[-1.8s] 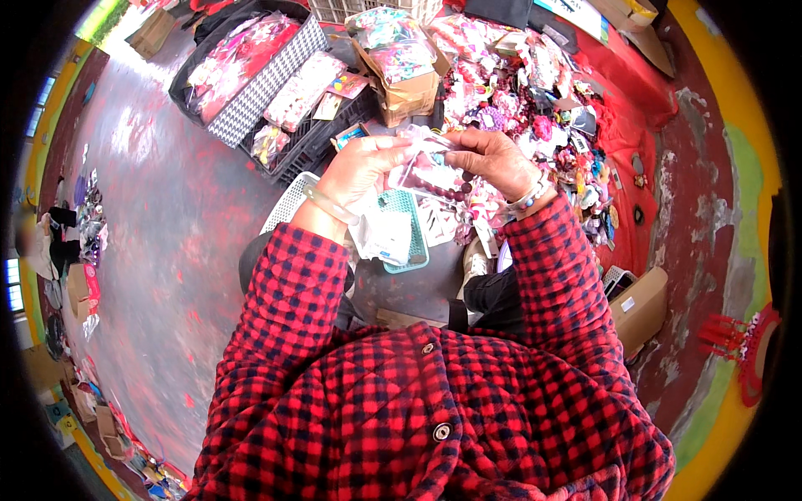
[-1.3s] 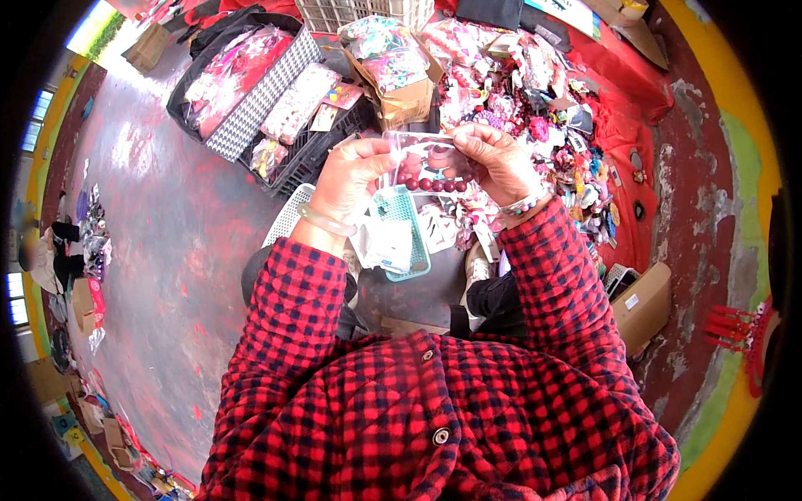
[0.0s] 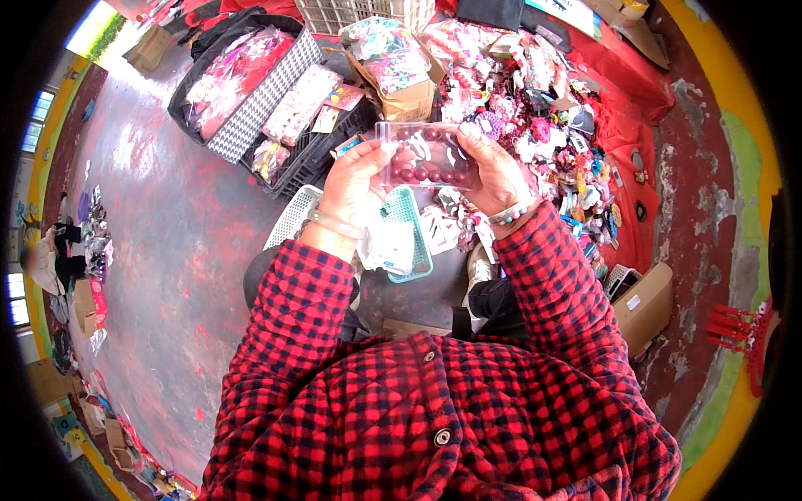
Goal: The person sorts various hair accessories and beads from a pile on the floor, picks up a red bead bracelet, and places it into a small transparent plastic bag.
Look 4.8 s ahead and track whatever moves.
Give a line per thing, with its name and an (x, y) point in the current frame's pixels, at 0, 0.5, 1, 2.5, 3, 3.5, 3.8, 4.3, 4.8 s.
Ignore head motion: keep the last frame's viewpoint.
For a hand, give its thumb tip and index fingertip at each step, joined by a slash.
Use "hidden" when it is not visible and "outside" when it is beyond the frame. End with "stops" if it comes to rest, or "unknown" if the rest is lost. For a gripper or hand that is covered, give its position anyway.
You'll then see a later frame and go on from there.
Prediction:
small clear zip bag with red bead bracelet: (429, 155) (436, 205) (435, 200) (438, 185) (431, 185) (426, 183) (429, 184) (423, 183) (429, 201)
left hand: (381, 146)/(397, 141) (415, 189)/(415, 179) (412, 180)/(421, 177) (418, 171)/(424, 162) (411, 165)/(416, 156) (406, 164)/(414, 159) (412, 165)/(420, 161) (412, 160)/(416, 159) (415, 167)/(420, 169)
right hand: (465, 129)/(432, 128) (441, 187)/(432, 182) (426, 185)/(418, 172) (442, 151)/(438, 146) (438, 153)/(436, 147) (436, 157)/(432, 149) (439, 155)/(435, 153) (437, 153)/(431, 151) (444, 156)/(445, 155)

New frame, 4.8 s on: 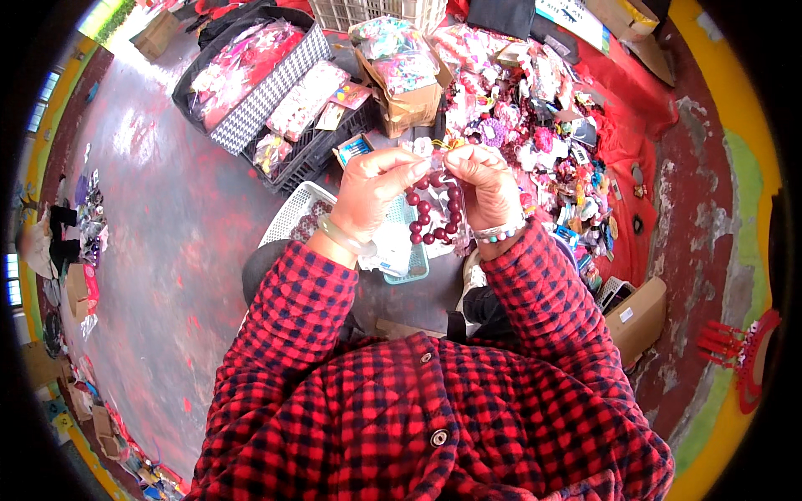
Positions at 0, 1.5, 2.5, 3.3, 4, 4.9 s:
small clear zip bag with red bead bracelet: (434, 205) (404, 141) (424, 157) (426, 171) (429, 178) (428, 185)
left hand: (422, 171)/(426, 173) (394, 141)/(399, 127) (425, 166)/(430, 156) (423, 175)/(430, 163) (422, 162)/(423, 152) (418, 169)/(420, 168)
right hand: (452, 161)/(453, 161) (426, 179)/(423, 158) (446, 152)/(443, 139) (442, 158)/(444, 152) (445, 158)/(443, 148) (439, 166)/(437, 162)

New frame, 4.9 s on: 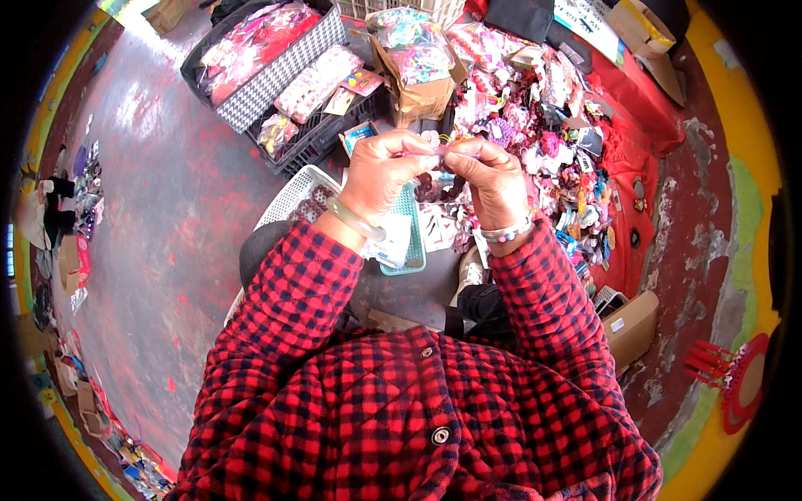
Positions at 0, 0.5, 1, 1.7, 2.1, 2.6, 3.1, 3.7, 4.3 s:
small clear zip bag with red bead bracelet: (440, 178) (446, 185) (447, 195) (449, 198) (451, 209) (478, 225) (466, 276) (433, 343) (441, 305)
left hand: (431, 160)/(433, 160) (437, 163)/(440, 159) (432, 149)/(436, 149) (440, 162)/(444, 159) (448, 179)/(449, 176) (464, 180)/(471, 176) (462, 232)/(468, 224) (429, 308)/(435, 300) (424, 268)/(435, 262)
right hand: (453, 160)/(451, 156) (455, 159)/(455, 160) (465, 150)/(456, 150) (458, 155)/(457, 160) (469, 159)/(463, 167) (515, 178)/(504, 182) (501, 246)/(489, 233) (471, 327)/(465, 315) (465, 273)/(457, 266)

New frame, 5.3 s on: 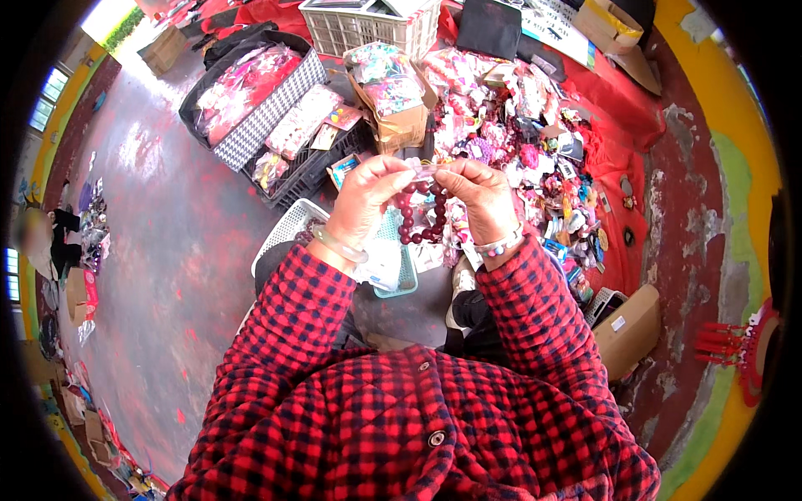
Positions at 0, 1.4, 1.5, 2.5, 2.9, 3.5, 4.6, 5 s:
small clear zip bag with red bead bracelet: (422, 210) (417, 212) (417, 213) (416, 215) (415, 215) (411, 200) (407, 207) (404, 203)
left hand: (403, 173)/(406, 171) (402, 180)/(411, 176) (399, 181)/(410, 175) (403, 185)/(408, 182) (399, 181)/(404, 178) (407, 186)/(418, 175) (398, 186)/(405, 177) (392, 207)/(396, 190)
right hand: (440, 176)/(435, 175) (435, 181)/(431, 179) (436, 181)/(430, 181) (430, 181)/(426, 181) (435, 179)/(430, 180) (447, 169)/(437, 163) (427, 194)/(426, 168) (433, 202)/(427, 194)

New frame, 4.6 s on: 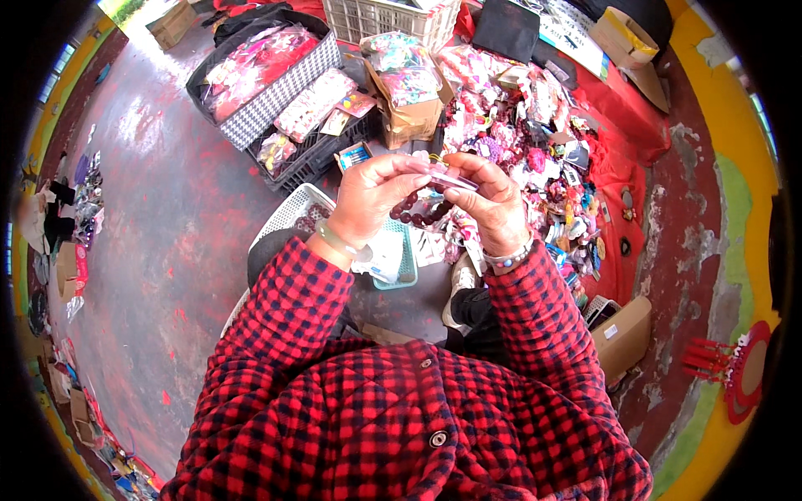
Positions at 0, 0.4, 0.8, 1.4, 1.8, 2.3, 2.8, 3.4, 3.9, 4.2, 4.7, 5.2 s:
small clear zip bag with red bead bracelet: (427, 200) (429, 197) (433, 209) (424, 215) (428, 228) (421, 224) (425, 223) (434, 234) (422, 241) (430, 238) (428, 217) (427, 219)
left hand: (420, 179)/(428, 170) (417, 200)/(422, 183) (420, 208)/(427, 190) (421, 196)/(423, 195) (423, 201)/(428, 195) (423, 188)/(423, 192) (425, 187)/(431, 190) (427, 202)/(432, 199) (425, 210)/(429, 208) (420, 206)/(430, 203) (422, 184)/(424, 186) (418, 187)/(423, 190)
right hand: (450, 190)/(449, 163) (459, 199)/(452, 190) (461, 201)/(455, 199) (441, 201)/(442, 197) (443, 198)/(443, 197) (439, 196)/(442, 193) (443, 193)/(444, 197) (441, 196)/(440, 201) (435, 202)/(440, 212) (438, 198)/(442, 207) (449, 180)/(442, 182) (449, 186)/(442, 186)

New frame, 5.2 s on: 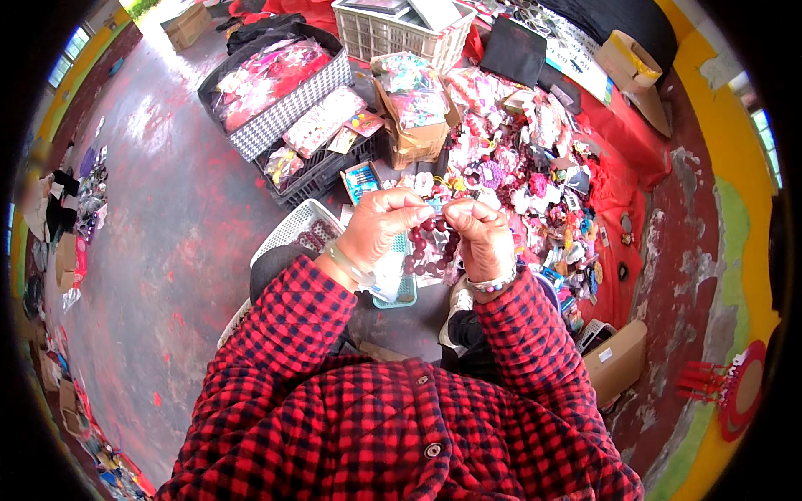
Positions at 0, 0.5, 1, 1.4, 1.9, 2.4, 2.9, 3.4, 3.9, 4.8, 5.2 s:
small clear zip bag with red bead bracelet: (431, 244) (428, 238) (431, 229) (431, 227) (426, 237) (425, 250) (433, 240) (437, 247) (442, 247) (443, 245) (440, 232)
left hand: (424, 213)/(428, 216) (413, 192)/(423, 201) (422, 204)/(428, 202) (425, 215)/(431, 207) (428, 222)/(429, 219) (422, 223)/(426, 221) (419, 208)/(428, 207) (426, 216)/(425, 217) (428, 220)/(429, 218) (417, 208)/(433, 206) (424, 202)/(432, 199)
right hand: (453, 213)/(446, 212) (476, 192)/(451, 198) (457, 206)/(454, 201) (449, 215)/(450, 205) (439, 224)/(444, 220) (451, 224)/(442, 216) (455, 207)/(446, 200) (448, 208)/(444, 214) (449, 210)/(447, 214) (462, 201)/(459, 210) (465, 195)/(459, 191)

